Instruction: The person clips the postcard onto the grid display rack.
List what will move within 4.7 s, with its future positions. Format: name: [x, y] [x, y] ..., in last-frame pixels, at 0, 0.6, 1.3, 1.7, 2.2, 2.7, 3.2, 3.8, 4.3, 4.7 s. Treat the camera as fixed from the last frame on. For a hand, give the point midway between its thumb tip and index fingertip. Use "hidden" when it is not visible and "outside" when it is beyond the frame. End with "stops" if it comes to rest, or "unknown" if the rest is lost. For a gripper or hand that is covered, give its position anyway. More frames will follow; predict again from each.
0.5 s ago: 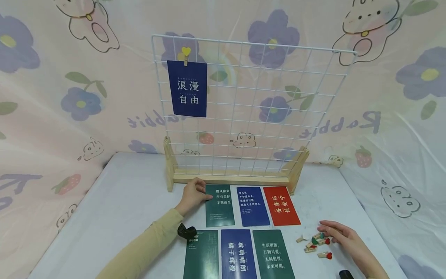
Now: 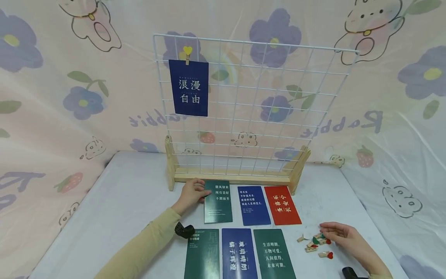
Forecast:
dark green postcard: [218, 201] [215, 198] [211, 197] [208, 196] [204, 189] [201, 189] [203, 188] [207, 184] [210, 180] [217, 168]
wooden clip with teal heart: [319, 236] [318, 234] [319, 227] [315, 219] [311, 213] [305, 207] [285, 202] [274, 192] [264, 182] [262, 172]
left hand: [209, 190] [207, 187] [203, 185] [200, 184] [194, 178] [192, 175] [194, 175] [197, 172] [201, 166] [205, 156]
right hand: [325, 230] [324, 234] [326, 228] [321, 219] [313, 210] [306, 201] [289, 198] [277, 189] [269, 181] [266, 171]

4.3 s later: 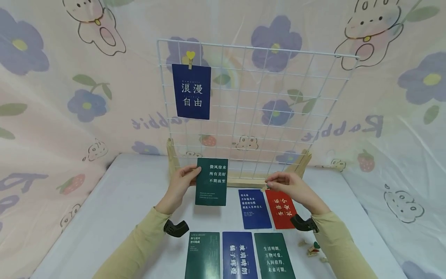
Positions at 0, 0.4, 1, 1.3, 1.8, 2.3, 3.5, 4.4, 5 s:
dark green postcard: [211, 182] [218, 170] [223, 158] [224, 152] [227, 141] [229, 127] [232, 97] [229, 95] [229, 94]
wooden clip with teal heart: [266, 185] [263, 175] [259, 163] [258, 154] [254, 142] [256, 121] [252, 77] [237, 64] [236, 65]
left hand: [202, 169] [206, 159] [210, 146] [213, 140] [215, 128] [216, 113] [218, 81] [217, 77] [217, 77]
right hand: [270, 184] [267, 174] [262, 158] [261, 151] [258, 137] [260, 117] [259, 71] [244, 53] [242, 55]

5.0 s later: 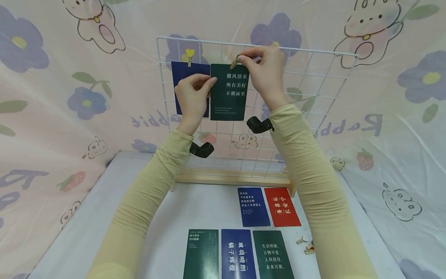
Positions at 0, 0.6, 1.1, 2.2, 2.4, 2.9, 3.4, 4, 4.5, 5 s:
left hand: [216, 76] [217, 77] [217, 76] [213, 81] [214, 82] [215, 89] [215, 105] [215, 141] [219, 168] [225, 185]
right hand: [241, 53] [239, 55] [238, 55] [240, 57] [242, 59] [248, 69] [248, 93] [257, 129] [268, 162] [279, 179]

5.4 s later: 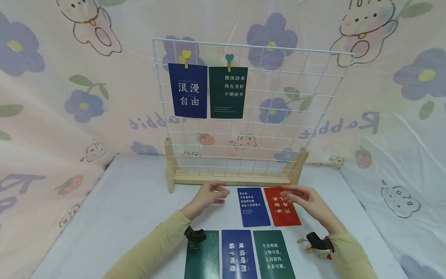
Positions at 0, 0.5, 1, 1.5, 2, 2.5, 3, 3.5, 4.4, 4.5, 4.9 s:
left hand: [229, 189] [235, 193] [239, 194] [239, 192] [241, 192] stops
right hand: [287, 193] [299, 206] [307, 211] [314, 215] [318, 219] [321, 224] [322, 225] [329, 228] [329, 236] stops

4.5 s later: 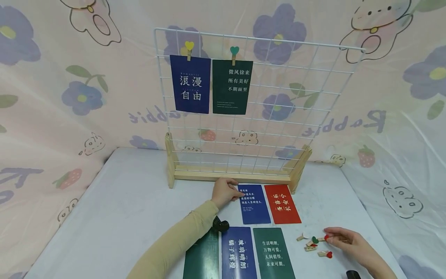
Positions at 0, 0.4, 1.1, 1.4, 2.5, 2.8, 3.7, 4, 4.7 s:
blue postcard with small text: [254, 204] [254, 204] [253, 205] [253, 203] [247, 199] [245, 198] [245, 196] [244, 196] [241, 194]
wooden clip with red heart: [325, 239] [325, 239] [325, 238] [324, 238] [323, 237] [322, 236] [323, 234] [323, 233] [317, 228]
left hand: [243, 190] [242, 192] [241, 192] [242, 191] [238, 186] [236, 185] [235, 184] [235, 184] [232, 180]
right hand: [329, 236] [329, 237] [328, 238] [328, 238] [329, 239] [329, 237] [331, 235] [330, 232] [325, 228]

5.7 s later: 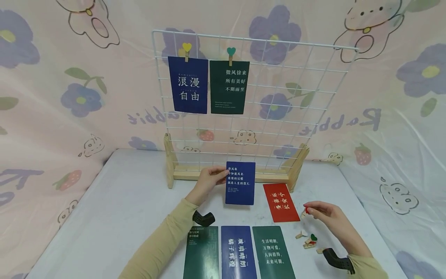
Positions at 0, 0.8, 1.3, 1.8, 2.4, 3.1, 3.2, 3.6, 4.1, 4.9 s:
blue postcard with small text: [240, 184] [243, 172] [246, 165] [251, 150] [254, 136] [263, 108] [264, 103] [267, 96] [268, 91] [266, 91]
wooden clip with red heart: [305, 212] [288, 193] [283, 178] [277, 156] [276, 137] [281, 100] [282, 95] [287, 73] [284, 66] [274, 61]
left hand: [230, 172] [232, 160] [234, 154] [239, 139] [242, 123] [250, 93] [250, 89] [255, 79] [254, 76] [256, 73]
right hand: [309, 207] [293, 190] [288, 175] [280, 152] [280, 131] [290, 95] [292, 89] [296, 66] [293, 56] [281, 50]

